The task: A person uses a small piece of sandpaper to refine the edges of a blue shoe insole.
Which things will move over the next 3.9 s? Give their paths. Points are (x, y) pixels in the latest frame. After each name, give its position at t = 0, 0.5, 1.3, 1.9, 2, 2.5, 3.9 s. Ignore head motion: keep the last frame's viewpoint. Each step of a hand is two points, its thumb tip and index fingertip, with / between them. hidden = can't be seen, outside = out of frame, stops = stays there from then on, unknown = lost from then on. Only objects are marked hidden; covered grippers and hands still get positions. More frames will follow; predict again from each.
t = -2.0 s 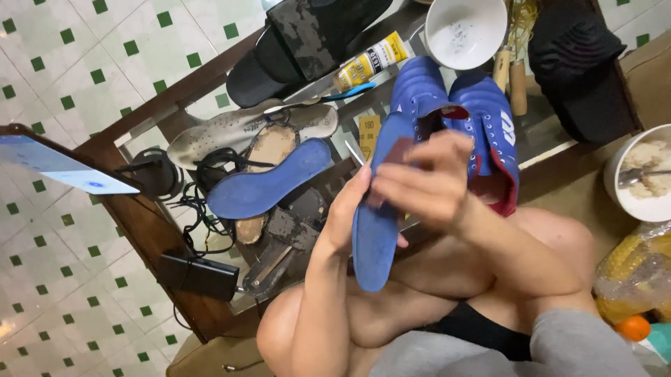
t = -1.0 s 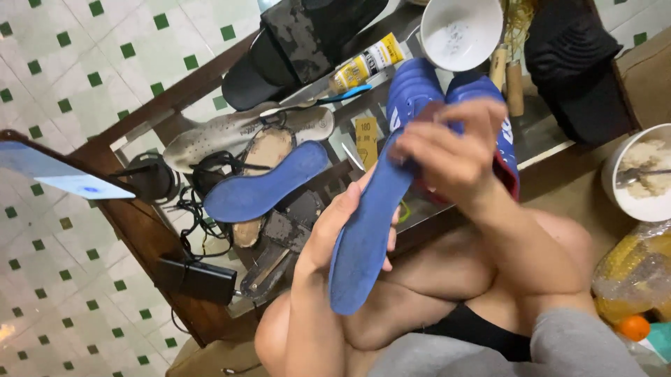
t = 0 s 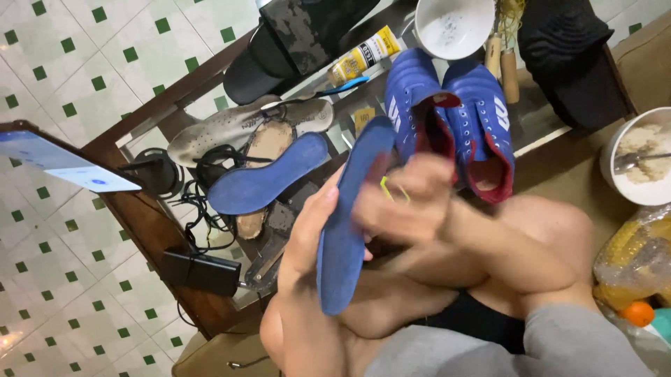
blue shoe insole: (348, 215) (343, 226) (347, 225) (399, 163) (401, 171) (410, 160) (395, 167)
small folded brown sandpaper: (374, 178) (394, 153) (395, 158) (410, 157) (411, 159) (422, 154) (409, 150)
left hand: (332, 187)/(355, 156) (327, 197)/(357, 164) (331, 199)/(353, 164) (99, 218)/(70, 212) (73, 204)/(59, 191) (89, 190)/(76, 169) (284, 182)/(280, 151)
right hand: (363, 192)/(352, 199) (378, 164)/(380, 153) (409, 158)/(390, 158) (415, 162)/(411, 150) (417, 158)/(414, 150) (429, 154)/(427, 143) (414, 146)/(410, 137)

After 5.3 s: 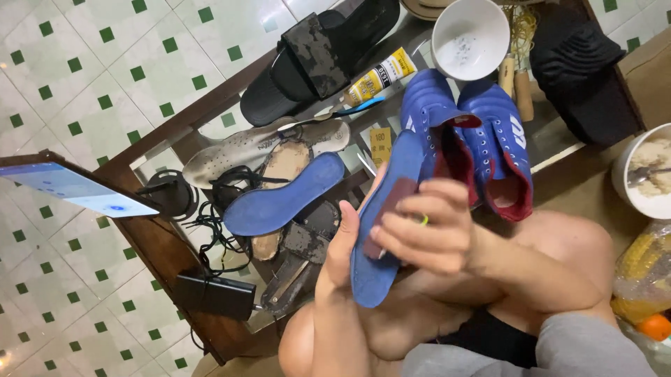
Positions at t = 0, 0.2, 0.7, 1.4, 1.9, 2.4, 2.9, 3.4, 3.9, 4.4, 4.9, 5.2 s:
blue shoe insole: (384, 218) (390, 221) (405, 214) (401, 219) (397, 219) (397, 213) (391, 222) (389, 239) (373, 252) (337, 191) (362, 240) (359, 247)
small folded brown sandpaper: (391, 209) (408, 161) (404, 205) (402, 201) (413, 164) (400, 194) (404, 190) (407, 169) (413, 207) (398, 216) (397, 204) (396, 216)
left hand: (346, 204)/(391, 171) (347, 203)/(385, 164) (364, 202)/(401, 160) (360, 203)/(412, 182) (355, 201)/(406, 181) (357, 206)/(405, 177) (348, 208)/(402, 181) (352, 224)/(406, 197) (308, 206)/(405, 213) (351, 197)/(351, 181) (341, 224)/(388, 246) (336, 225)/(382, 243)
right hand: (390, 260)/(374, 238) (394, 180)/(395, 179) (400, 232)/(392, 230) (402, 255)/(386, 230) (394, 186)/(397, 174) (389, 231)/(380, 224) (395, 208)/(387, 208) (389, 176)/(395, 174) (416, 211)/(409, 208) (394, 206)/(381, 205) (381, 239)/(381, 230) (376, 253)/(381, 245)

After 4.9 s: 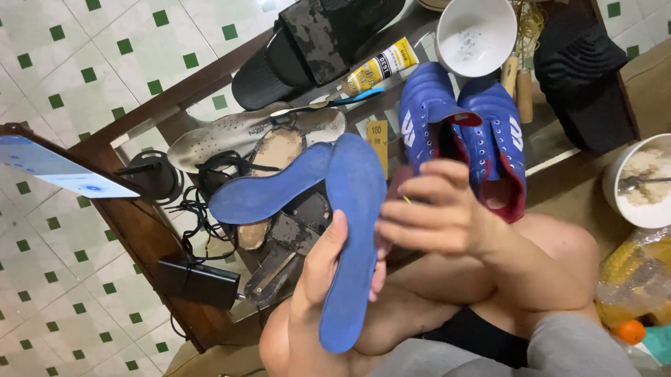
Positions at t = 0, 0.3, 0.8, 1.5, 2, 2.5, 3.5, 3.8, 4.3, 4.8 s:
blue shoe insole: (354, 232) (351, 239) (349, 243) (362, 243) (332, 226) (356, 222) (364, 236) stops
small folded brown sandpaper: (394, 197) (392, 209) (402, 183) (420, 143) (453, 146) (398, 203) (396, 183) (406, 165) (402, 142) (387, 181)
left hand: (333, 215)/(380, 239) (328, 216)/(375, 236) (329, 215)/(377, 237) (340, 216)/(384, 245) (300, 206)/(345, 223) (333, 198)/(374, 220) (354, 205)/(390, 219) (355, 208)/(393, 224) (356, 206)/(391, 230) (341, 201)/(375, 217)
right hand: (375, 232)/(376, 223) (370, 246)/(375, 238) (380, 212)/(383, 215) (400, 137)/(404, 134) (435, 146)/(438, 145) (384, 215)/(373, 217) (382, 178)/(387, 172) (383, 184)/(384, 188) (392, 157)/(384, 152) (369, 198)/(368, 203)

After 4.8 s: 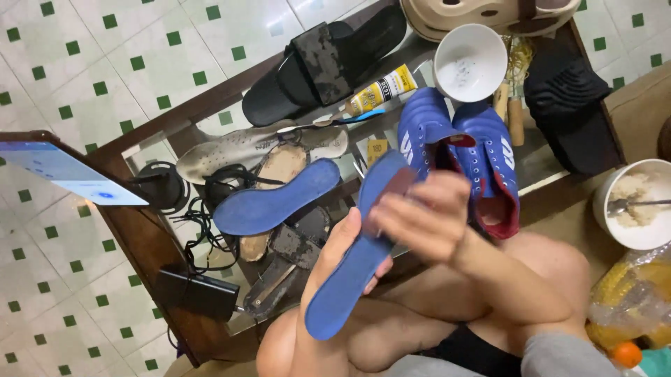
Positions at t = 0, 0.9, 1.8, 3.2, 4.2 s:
blue shoe insole: (367, 243) (374, 251) (362, 241) (369, 244) (340, 226)
small folded brown sandpaper: (390, 194) (405, 178) (389, 200) (389, 204) (371, 152)
left hand: (346, 212)/(377, 228) (368, 225)/(397, 236) (348, 215)/(380, 223) (341, 211)/(390, 235) (308, 200)/(353, 199)
right hand: (373, 210)/(372, 214) (395, 180)/(397, 175) (387, 189)/(388, 185) (394, 226)/(370, 201) (414, 154)/(408, 149)

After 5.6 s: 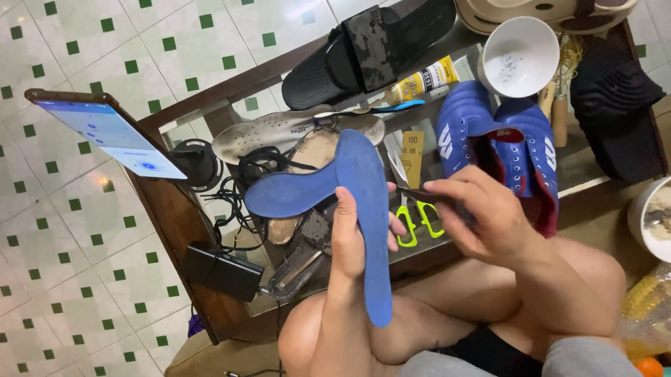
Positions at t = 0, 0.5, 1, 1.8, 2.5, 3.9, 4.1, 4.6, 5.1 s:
blue shoe insole: (369, 215) (390, 225) (383, 223) (382, 224) (384, 230) (374, 211) (364, 195) (414, 150) (420, 148)
small folded brown sandpaper: (421, 195) (401, 206) (400, 212) (398, 211) (409, 213) (420, 216) (395, 239) (437, 194) (444, 191)
left hand: (333, 191)/(390, 186) (363, 188)/(414, 212) (353, 184)/(405, 209) (353, 188)/(403, 211) (354, 188)/(413, 205) (339, 214)/(380, 194) (344, 210)/(352, 182) (204, 199)/(134, 207) (199, 187)/(129, 200)
right hand: (443, 203)/(427, 188) (402, 210)/(399, 195) (405, 216)/(393, 207) (408, 214)/(395, 206) (425, 204)/(413, 207) (431, 227)/(417, 228) (396, 249)/(398, 251) (428, 204)/(432, 207) (440, 201)/(443, 203)

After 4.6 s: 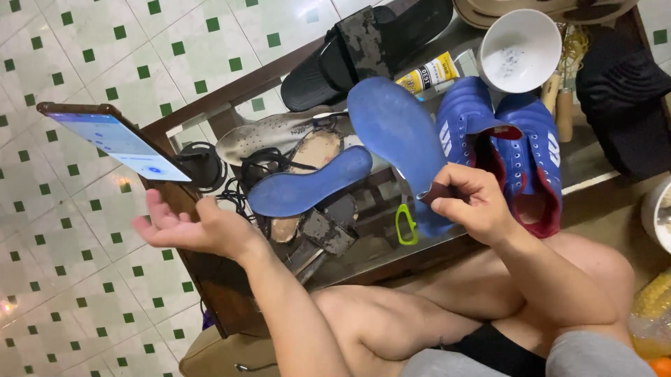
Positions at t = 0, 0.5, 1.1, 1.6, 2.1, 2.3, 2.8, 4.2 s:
blue shoe insole: (411, 149) (417, 147) (423, 144) (426, 143) (434, 137) (429, 144) (375, 192) (460, 132)
small folded brown sandpaper: (436, 193) (443, 189) (451, 185) (454, 184) (461, 183) (456, 194) (412, 233) (489, 182)
left hand: (207, 203)/(141, 212) (203, 190)/(137, 204) (199, 191)/(137, 204) (194, 195)/(127, 215) (192, 212)/(139, 235) (213, 202)/(150, 213) (305, 192)/(316, 134) (170, 146)/(72, 151)
right hand: (427, 203)/(431, 206) (439, 199)/(442, 202) (447, 196)/(450, 196) (451, 196)/(453, 198) (459, 194)/(459, 195) (450, 203)/(453, 203) (409, 244)/(415, 246) (493, 199)/(487, 191)

